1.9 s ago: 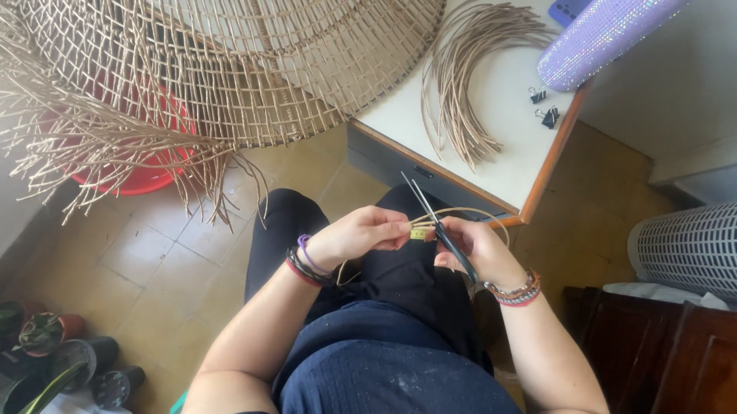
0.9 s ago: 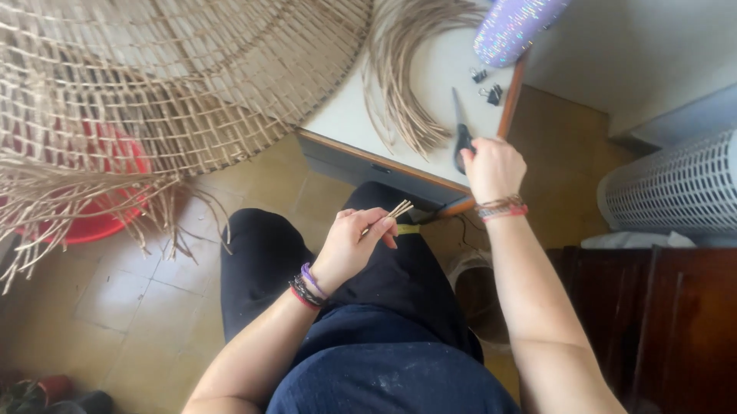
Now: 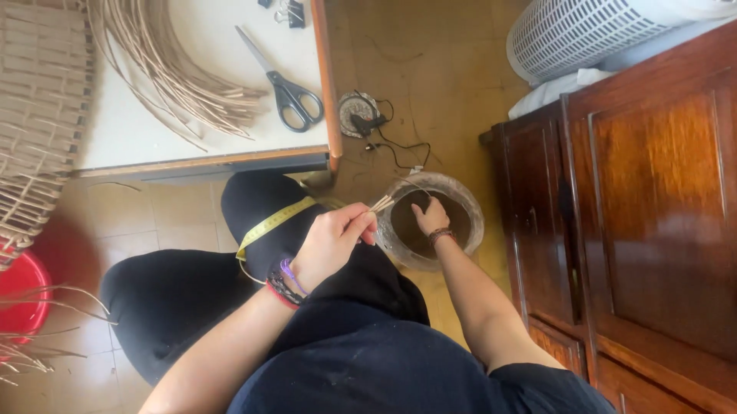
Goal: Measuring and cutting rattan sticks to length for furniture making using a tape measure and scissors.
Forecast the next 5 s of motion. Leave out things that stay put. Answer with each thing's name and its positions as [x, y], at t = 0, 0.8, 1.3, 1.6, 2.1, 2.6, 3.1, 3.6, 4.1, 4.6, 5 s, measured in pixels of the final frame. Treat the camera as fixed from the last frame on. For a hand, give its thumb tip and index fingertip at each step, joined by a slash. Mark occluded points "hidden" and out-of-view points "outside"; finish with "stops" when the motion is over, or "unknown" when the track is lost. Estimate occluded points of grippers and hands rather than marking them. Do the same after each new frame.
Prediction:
black-handled scissors: [280, 83] [280, 83] [280, 83] [280, 83] [280, 83] [280, 83] [280, 83] [280, 83] [289, 96] [256, 270] [215, 283]
small bundle of cut rattan sticks: [351, 224] [358, 232] [317, 272] [240, 249] [176, 281] [72, 298] [225, 273] [225, 291] [177, 284] [148, 301] [153, 329]
long rattan strand: [417, 190] [374, 163] [392, 259] [243, 299] outside outside [44, 342] [262, 327] [168, 245] [113, 264] [103, 337]
left hand: [371, 212]/[374, 233] [388, 216]/[399, 228] [328, 269]/[334, 284] [234, 215]/[257, 214] [125, 268]/[160, 267] outside [20, 283]/outside [274, 249]/[251, 238] [196, 242]/[205, 258] [159, 253]/[173, 282] [183, 292]/[182, 326]
right hand: [413, 203]/[431, 197] [360, 262]/[364, 254] [439, 153]/[416, 182] [317, 250]/[311, 259] [202, 272]/[216, 284] [161, 286]/[173, 314] [257, 259]/[270, 266] [262, 238]/[278, 232] [307, 125]/[321, 110] [295, 300]/[278, 268] [241, 317]/[233, 277]

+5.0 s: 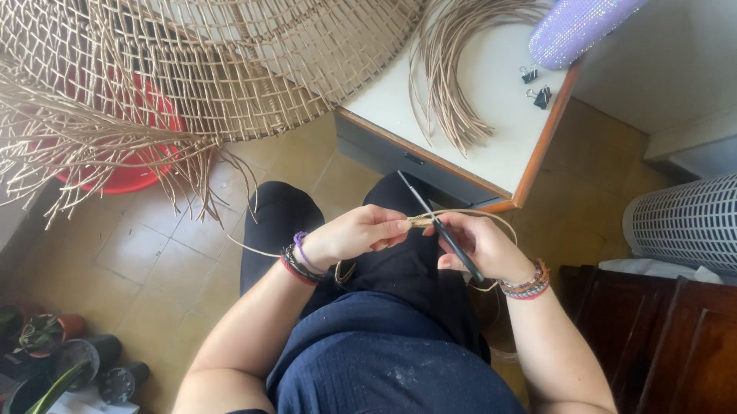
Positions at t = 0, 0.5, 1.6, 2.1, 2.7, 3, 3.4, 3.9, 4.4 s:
black-handled scissors: [442, 229] [443, 235] [504, 127] [504, 127] [504, 127] [504, 127] [504, 127] [505, 129] [457, 234]
small bundle of cut rattan sticks: [374, 236] [390, 247] [376, 215] [394, 212] [332, 169] [392, 241] [408, 230] [388, 207] [364, 229]
long rattan strand: [484, 214] [473, 208] [422, 190] [401, 211] [362, 191] [365, 211] [408, 194] [475, 169] [471, 180]
left hand: [411, 223]/[396, 245] [415, 249]/[407, 271] [382, 164]/[401, 178] [396, 172]/[414, 184] [223, 97]/[250, 98] [348, 177]/[311, 132] [447, 227]/[435, 220] [407, 196]/[409, 209] [395, 199]/[395, 222]
right hand: [428, 265]/[428, 234] [442, 269]/[423, 263] [420, 205]/[413, 217] [400, 205]/[400, 218] [425, 235]/[418, 246] [432, 245]/[429, 250] [436, 212]/[450, 221] [503, 156]/[523, 153] [458, 275]/[448, 241]

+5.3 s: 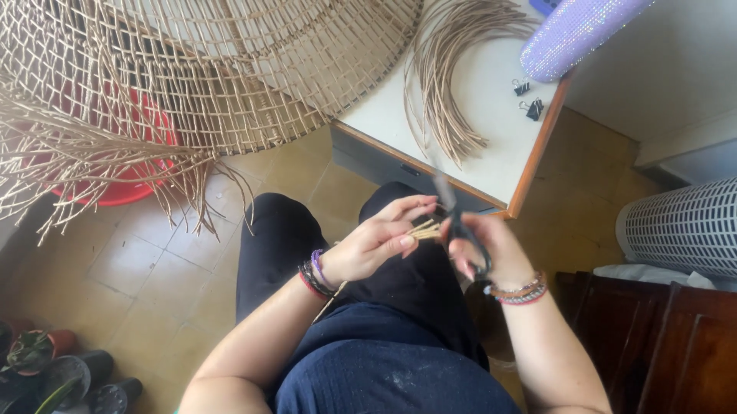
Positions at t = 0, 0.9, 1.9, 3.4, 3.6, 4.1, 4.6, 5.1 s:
black-handled scissors: [455, 221] [498, 141] [498, 141] [518, 189] [467, 245] [449, 250] [516, 147] [502, 137]
small bundle of cut rattan sticks: [374, 253] [371, 195] [333, 163] [369, 227] [374, 232] [391, 266] [387, 244] [370, 207]
long rattan strand: hidden [431, 189] [369, 198] [466, 173] [478, 182] [470, 218] [456, 214] [432, 191]
left hand: [411, 238]/[408, 260] [370, 173]/[379, 196] [233, 91]/[261, 91] [399, 210]/[399, 219] [405, 217]/[405, 228] [419, 260]/[410, 278] [414, 231]/[415, 252] [378, 185]/[387, 207]
right hand: [444, 245]/[437, 238] [440, 216]/[432, 232] [409, 234]/[406, 236] [489, 226]/[491, 202] [467, 288]/[456, 264] [455, 291]/[444, 275] [511, 175]/[527, 159] [444, 223]/[435, 244]

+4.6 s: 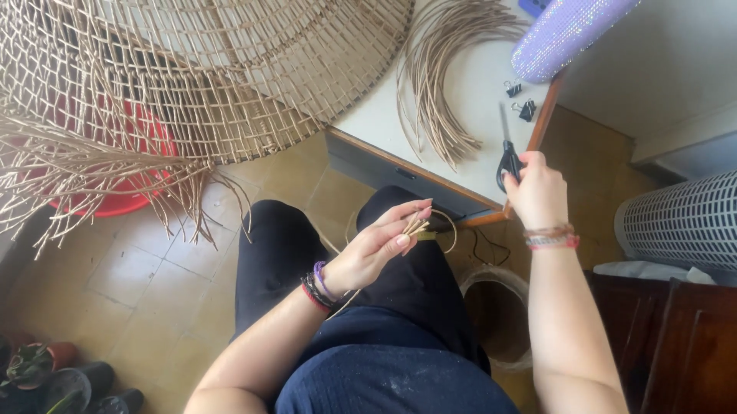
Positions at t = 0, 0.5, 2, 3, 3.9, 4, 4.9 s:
black-handled scissors: [508, 149] [492, 141] [492, 141] [505, 126] [441, 240] [439, 245] [492, 138]
small bundle of cut rattan sticks: [380, 251] [362, 215] [366, 257] [370, 229] [378, 257] [378, 265] [357, 244]
long rattan strand: [448, 220] [426, 196] [334, 232] [479, 180] [480, 209] [476, 215] [434, 201]
left hand: [407, 238]/[408, 258] [369, 192]/[379, 214] [307, 194]/[269, 156] [395, 214]/[391, 228] [407, 252]/[401, 264] [407, 260]/[427, 274] [386, 211]/[399, 228]
right hand: [504, 177]/[519, 161] [438, 227]/[430, 248] [414, 266]/[425, 282] [503, 158]/[522, 141] [438, 278]/[438, 266] [444, 280]/[435, 270] [445, 204]/[422, 222]

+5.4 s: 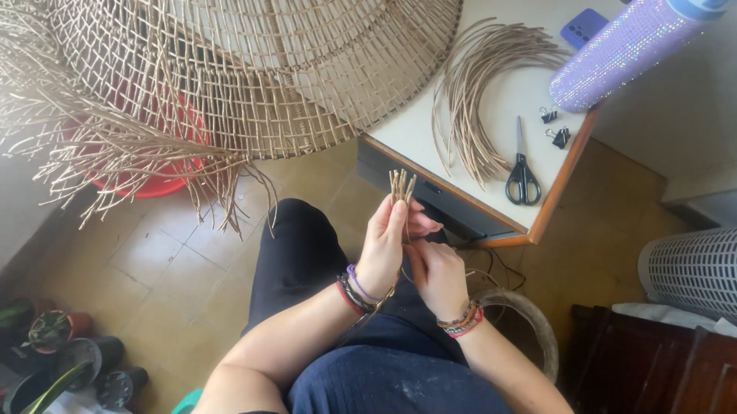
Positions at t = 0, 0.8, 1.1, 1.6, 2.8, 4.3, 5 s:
black-handled scissors: [522, 163] [522, 163] [522, 163] [520, 163] [462, 266] [524, 170] [524, 170]
small bundle of cut rattan sticks: [398, 230] [355, 202] [398, 272] [418, 247] [410, 271] [423, 232] [465, 99]
long rattan strand: [409, 244] [385, 228] [366, 234] [493, 222] [485, 239] [471, 256] [482, 232]
left hand: [399, 201]/[418, 210] [267, 126]/[290, 128] [354, 211]/[320, 183] [446, 242]/[435, 245] [427, 273]/[420, 285] [423, 245]/[433, 223] [461, 99]/[454, 73]
right hand: [409, 244]/[412, 256] [439, 267]/[432, 277] [444, 283]/[456, 301] [517, 186]/[534, 170] [454, 296]/[450, 278] [513, 202]/[498, 206] [486, 237]/[460, 222]

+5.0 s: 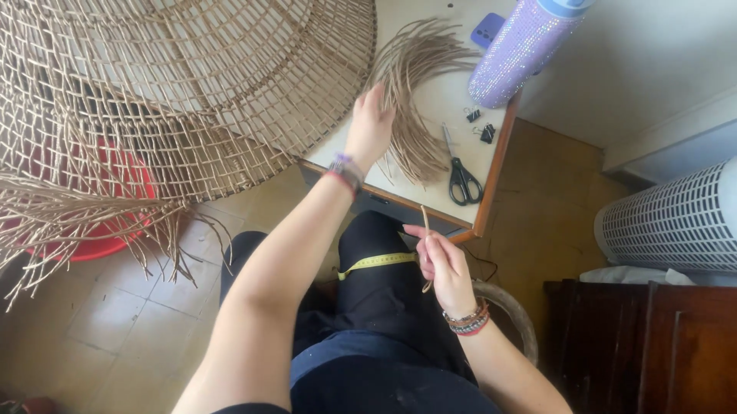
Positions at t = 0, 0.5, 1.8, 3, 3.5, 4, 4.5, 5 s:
yellow tape measure: [379, 260] [386, 268] [316, 305] [298, 280] [336, 259] [343, 254] [348, 253] [324, 271]
long rattan strand: [427, 233] [398, 234] [381, 250] [350, 243] [349, 239] [340, 236] [344, 238] [400, 269]
left hand: [391, 110]/[379, 86] [377, 277]/[369, 268] [308, 265]/[303, 261] [275, 209]/[265, 193] [207, 201]/[197, 186] [180, 200]/[171, 189] [191, 201]/[184, 191] [390, 277]/[389, 278]
right hand: [431, 238]/[407, 227] [402, 241]/[396, 247] [391, 261]/[388, 267] [411, 270]/[397, 259] [467, 270]/[458, 274] [481, 270]/[473, 277] [480, 269]/[468, 273] [401, 274]/[402, 272]

